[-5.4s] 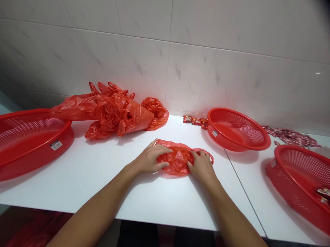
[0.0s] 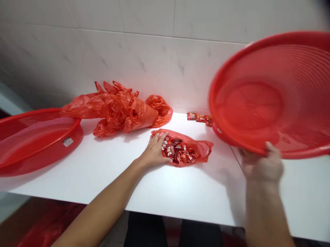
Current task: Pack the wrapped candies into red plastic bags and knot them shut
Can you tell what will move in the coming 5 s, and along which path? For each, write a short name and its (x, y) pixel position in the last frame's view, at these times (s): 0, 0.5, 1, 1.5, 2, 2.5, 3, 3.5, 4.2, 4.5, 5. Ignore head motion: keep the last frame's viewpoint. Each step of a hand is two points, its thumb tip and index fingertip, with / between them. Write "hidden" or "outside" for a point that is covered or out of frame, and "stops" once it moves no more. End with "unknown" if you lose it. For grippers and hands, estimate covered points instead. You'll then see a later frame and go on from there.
large red plastic colander: (271, 96) (285, 130) (301, 170) stops
red plastic bag: (181, 149) (179, 149) (178, 149) (172, 143) (171, 139) (192, 145) (190, 146) (193, 143) (181, 143) (181, 137) (178, 138)
batch of wrapped candies: (178, 151) (178, 151) (178, 151) (167, 139) hidden hidden hidden hidden hidden hidden hidden
left hand: (171, 161)/(167, 132) (159, 135)/(153, 127) (158, 138)/(154, 137) (137, 128)/(137, 121) (132, 122)/(134, 112) (199, 115)/(199, 118) (189, 122)/(187, 122) (195, 133)/(199, 115) (190, 115)/(195, 118) (187, 117)/(190, 120) (162, 125)/(160, 125)

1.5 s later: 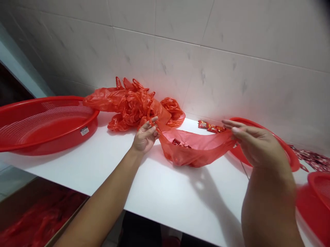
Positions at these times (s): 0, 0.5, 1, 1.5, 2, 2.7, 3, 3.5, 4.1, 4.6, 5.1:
red plastic bag: (191, 150) (193, 146) (219, 157) (213, 157) (217, 154) (201, 152) (202, 145) (193, 144) (220, 161) (133, 198) hidden
left hand: (157, 129)/(157, 121) (154, 122)/(156, 112) (230, 127)/(230, 129) (213, 131)/(211, 131) (222, 144)/(226, 126) (215, 125)/(219, 128) (210, 126)/(213, 129) (179, 129)/(177, 129) (237, 158)/(229, 128) (149, 179)/(150, 175) unknown
right hand: (231, 130)/(232, 139) (232, 121)/(232, 112) (206, 140)/(207, 132) (219, 118)/(214, 137) (222, 120)/(213, 133) (209, 127)/(202, 126) (208, 126)/(201, 126) (219, 138)/(222, 148) (223, 124)/(226, 140) (216, 170)/(203, 168) (242, 152)/(227, 147)

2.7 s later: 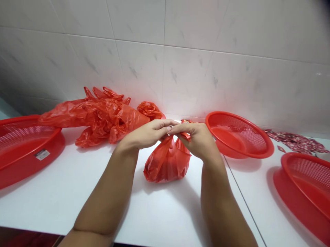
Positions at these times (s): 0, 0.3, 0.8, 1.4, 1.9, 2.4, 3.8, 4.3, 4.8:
red plastic bag: (167, 162) (168, 154) (168, 151) (184, 170) (84, 237) hidden hidden hidden hidden
red plastic bag: hidden hidden hidden hidden hidden hidden (157, 168) (173, 156) (162, 151)
left hand: (177, 130)/(185, 132) (174, 132)/(179, 134) (151, 137)/(148, 138) (200, 164)/(194, 130) (108, 207)/(114, 198) unknown
right hand: (175, 133)/(166, 133) (173, 132)/(165, 133) (195, 139)/(199, 149) (180, 131)/(190, 145) (160, 192)/(152, 189) (197, 160)/(187, 154) (182, 148)/(177, 148) (187, 162)/(181, 153) (185, 161)/(177, 157)

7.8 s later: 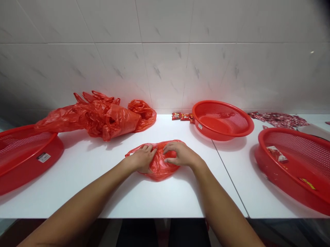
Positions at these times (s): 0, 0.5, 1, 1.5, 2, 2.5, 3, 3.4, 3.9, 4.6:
large red plastic colander: (296, 165) (296, 165) (296, 165) outside outside (167, 123) (168, 120) (157, 126) (214, 142) (319, 172)
red plastic bag: (160, 161) (167, 167) (175, 167) (184, 164) (183, 164) (175, 172) (166, 168) (168, 158) (170, 154) (169, 154)
batch of wrapped candies: (277, 156) (277, 156) (277, 156) (280, 149) (283, 143) (169, 134) (168, 134) (165, 148) (165, 152) (165, 152)
left hand: (151, 173)/(157, 150) (161, 184)/(165, 158) (165, 186)/(171, 157) (169, 174)/(174, 154) (165, 182)/(171, 164) (152, 169)/(164, 165) (149, 159)/(157, 157) (152, 155)/(158, 153) (148, 158)/(157, 155) (148, 143)/(147, 142)
right hand: (166, 160)/(162, 155) (181, 177)/(168, 152) (176, 185)/(176, 160) unknown

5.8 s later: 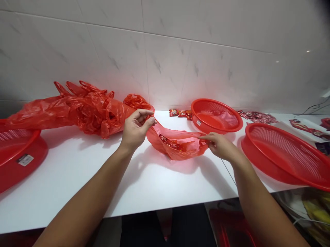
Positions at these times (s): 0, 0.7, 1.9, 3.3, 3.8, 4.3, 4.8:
red plastic bag: (176, 144) (178, 146) (175, 172) (162, 180) (156, 176) (148, 174) outside
left hand: (155, 120)/(153, 116) (150, 109)/(147, 103) (185, 131)/(188, 128) (155, 147)/(156, 154) (143, 172)/(146, 175) (156, 193)/(141, 158) outside
right hand: (207, 143)/(197, 138) (223, 112)/(221, 116) (158, 156)/(157, 143) (171, 151)/(161, 144) (173, 175)/(174, 186) (154, 175)/(153, 183) (141, 181)/(139, 181)

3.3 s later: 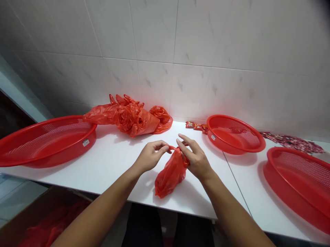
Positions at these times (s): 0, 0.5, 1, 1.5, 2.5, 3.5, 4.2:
red plastic bag: (171, 174) (167, 172) (161, 170) (62, 199) hidden hidden hidden
red plastic bag: hidden hidden hidden hidden (96, 117) (111, 127) (114, 143)
bundle of red plastic bags: (133, 118) (133, 118) (133, 118) (133, 118) (133, 118) (149, 129) (148, 126)
left hand: (170, 147)/(170, 153) (158, 165)/(160, 169) (165, 188)/(157, 156) (43, 220)/(43, 217) (122, 106)/(120, 107) (151, 145)/(151, 135) (115, 154)/(112, 151)
right hand: (182, 153)/(175, 145) (181, 176)/(181, 186) (165, 172)/(164, 178) (155, 172)/(153, 172) (176, 153)/(174, 155) (175, 157)/(175, 147) (175, 157)/(175, 147)

